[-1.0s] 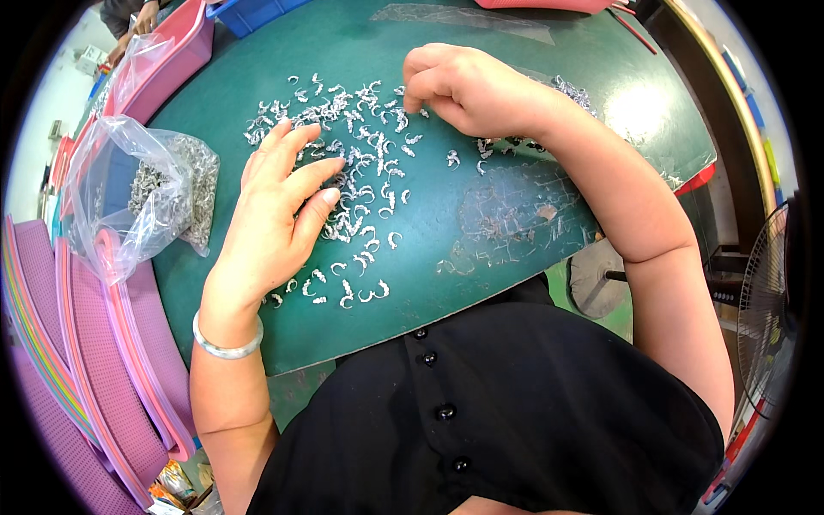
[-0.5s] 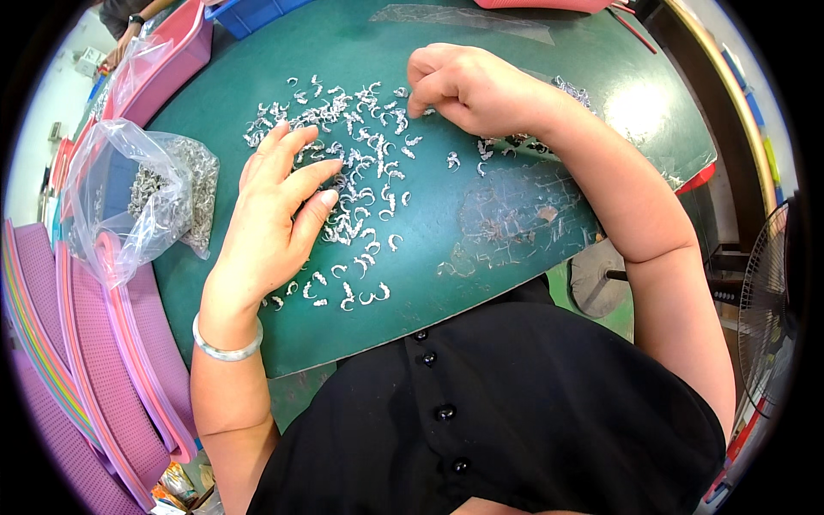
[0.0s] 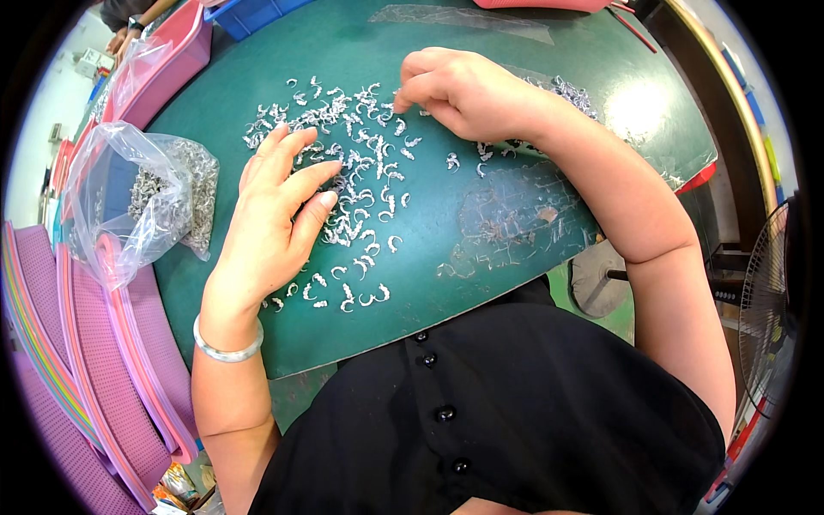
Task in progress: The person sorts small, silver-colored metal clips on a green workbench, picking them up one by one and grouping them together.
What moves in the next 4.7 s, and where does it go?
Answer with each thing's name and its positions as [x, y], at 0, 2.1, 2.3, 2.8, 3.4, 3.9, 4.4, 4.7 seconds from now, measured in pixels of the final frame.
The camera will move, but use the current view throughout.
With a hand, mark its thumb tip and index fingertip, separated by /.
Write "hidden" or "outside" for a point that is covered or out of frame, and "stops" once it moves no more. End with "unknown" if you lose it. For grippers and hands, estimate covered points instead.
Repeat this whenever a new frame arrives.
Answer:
small silver metal clip: hidden [376, 108] [374, 91] [350, 100] [348, 107] [351, 111] [480, 93] hidden
right hand: [426, 102]/[400, 106] [384, 105]/[385, 101] [380, 92]/[386, 93] [353, 98]/[353, 107] [359, 113]/[358, 117] [359, 119]/[360, 120] [501, 99]/[506, 97] [486, 136]/[483, 128]

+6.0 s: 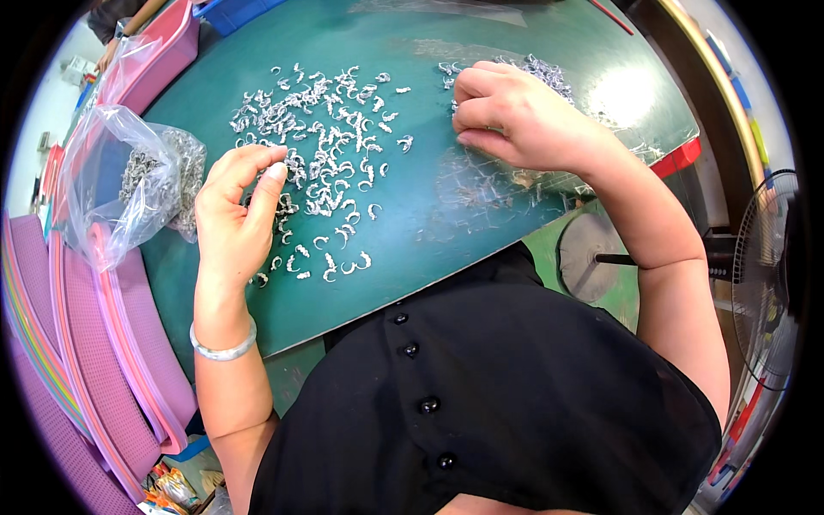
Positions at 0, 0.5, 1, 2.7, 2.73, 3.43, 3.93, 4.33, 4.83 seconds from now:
small silver metal clip: hidden hidden hidden hidden hidden [371, 210] [374, 201] [385, 196] [389, 196]
left hand: [279, 169]/[281, 153] [278, 171]/[279, 154] [273, 172]/[273, 154] [333, 253]/[328, 230] [336, 253]/[330, 229] [360, 218]/[361, 210] [358, 204]/[356, 206] [368, 199]/[368, 194] [318, 241]/[314, 229]
right hand: [468, 138]/[469, 129] [419, 140]/[414, 131] [435, 145]/[429, 142] [387, 202]/[385, 193] [388, 200]/[385, 192] [411, 191]/[405, 184] [411, 194]/[405, 188] [400, 197]/[402, 185] [404, 199]/[413, 191]

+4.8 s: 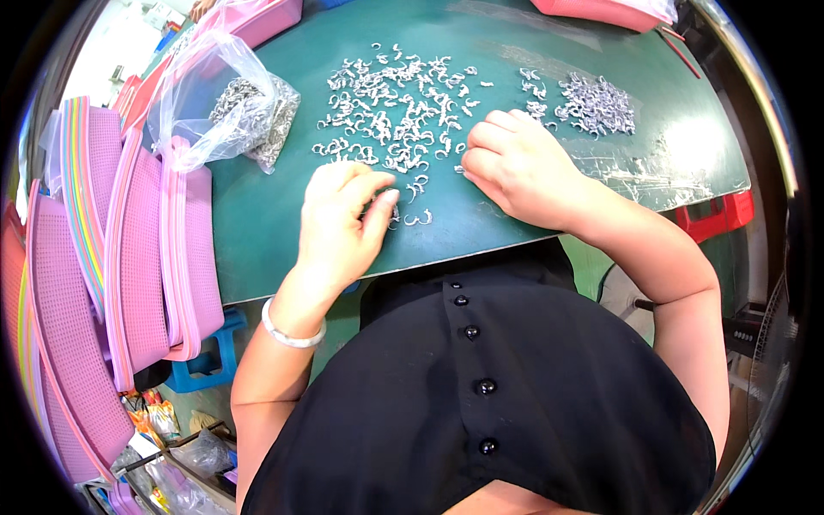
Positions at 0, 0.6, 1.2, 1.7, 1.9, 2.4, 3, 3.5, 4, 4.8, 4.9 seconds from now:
left hand: [387, 195]/[386, 183] [342, 222]/[335, 185] [351, 227]/[335, 186] [349, 232]/[331, 190] [348, 233]/[332, 190] [347, 234]/[330, 192] [346, 237]/[328, 195] stops
right hand: [471, 176]/[480, 171] [443, 194]/[411, 149] [396, 176]/[363, 128] [381, 191]/[348, 148] [371, 178]/[344, 135] [377, 170]/[355, 131] [390, 95]/[369, 94] [351, 91]/[343, 98] [348, 92]/[344, 91] [391, 44]/[369, 62] [387, 49]/[363, 67]

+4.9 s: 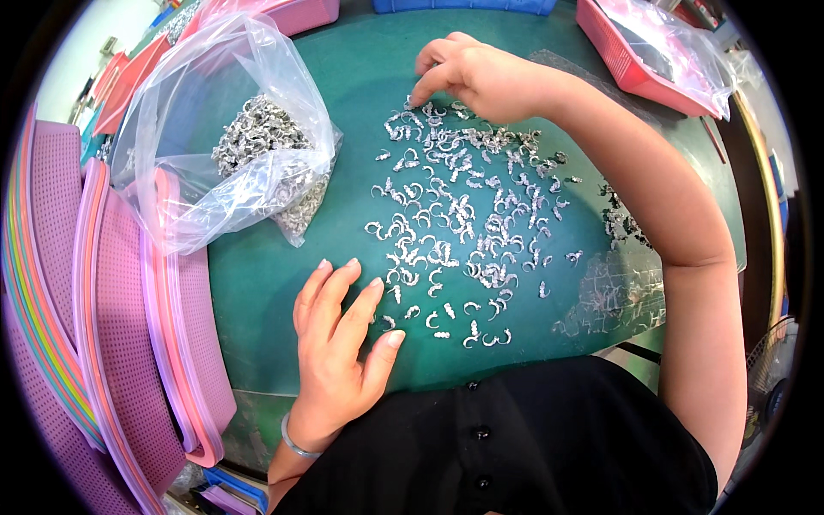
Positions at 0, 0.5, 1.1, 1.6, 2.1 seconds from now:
right hand: [456, 86]/[422, 102] [457, 93]/[426, 106] [449, 111]/[408, 127] [490, 117]/[458, 128] [495, 122]/[465, 141]

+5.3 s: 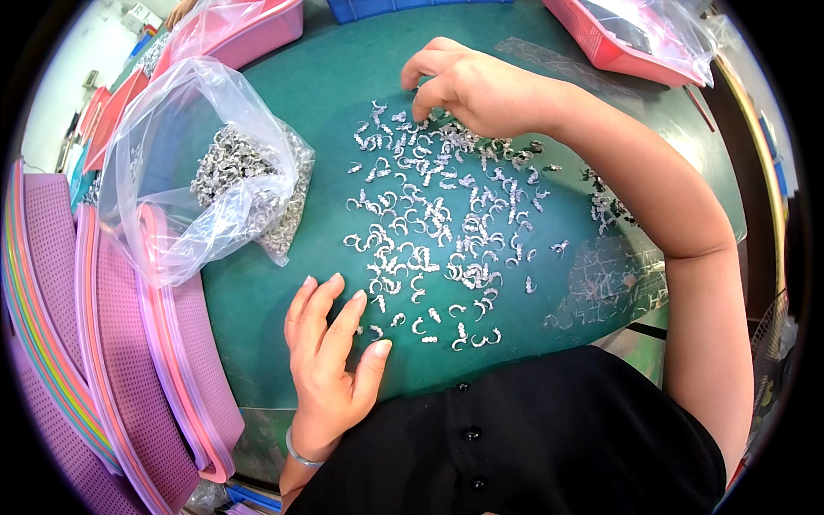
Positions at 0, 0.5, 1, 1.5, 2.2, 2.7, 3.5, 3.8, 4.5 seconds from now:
right hand: [450, 102]/[425, 116] [436, 98]/[405, 107] [437, 92]/[409, 105] [450, 69]/[426, 78] [472, 78]/[451, 96] [483, 99]/[459, 118] [491, 117]/[456, 131] [489, 120]/[457, 129] [514, 134]/[480, 146]

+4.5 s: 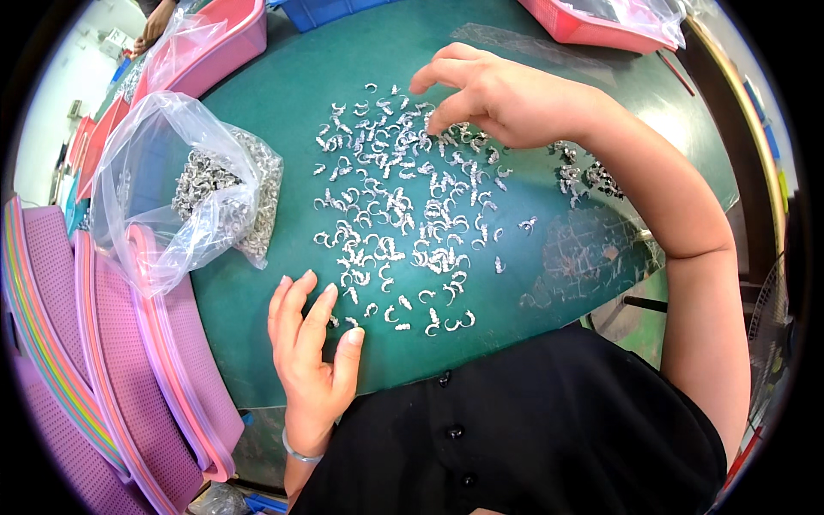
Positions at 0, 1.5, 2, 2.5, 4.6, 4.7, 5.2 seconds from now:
small silver metal clip: hidden hidden hidden [402, 130] [367, 226] stops
right hand: [474, 117]/[441, 133] [473, 121]/[447, 131] [421, 143]/[419, 143] [408, 128]/[411, 126] [376, 233]/[377, 230] [376, 234]/[376, 231] [383, 239]/[380, 231]

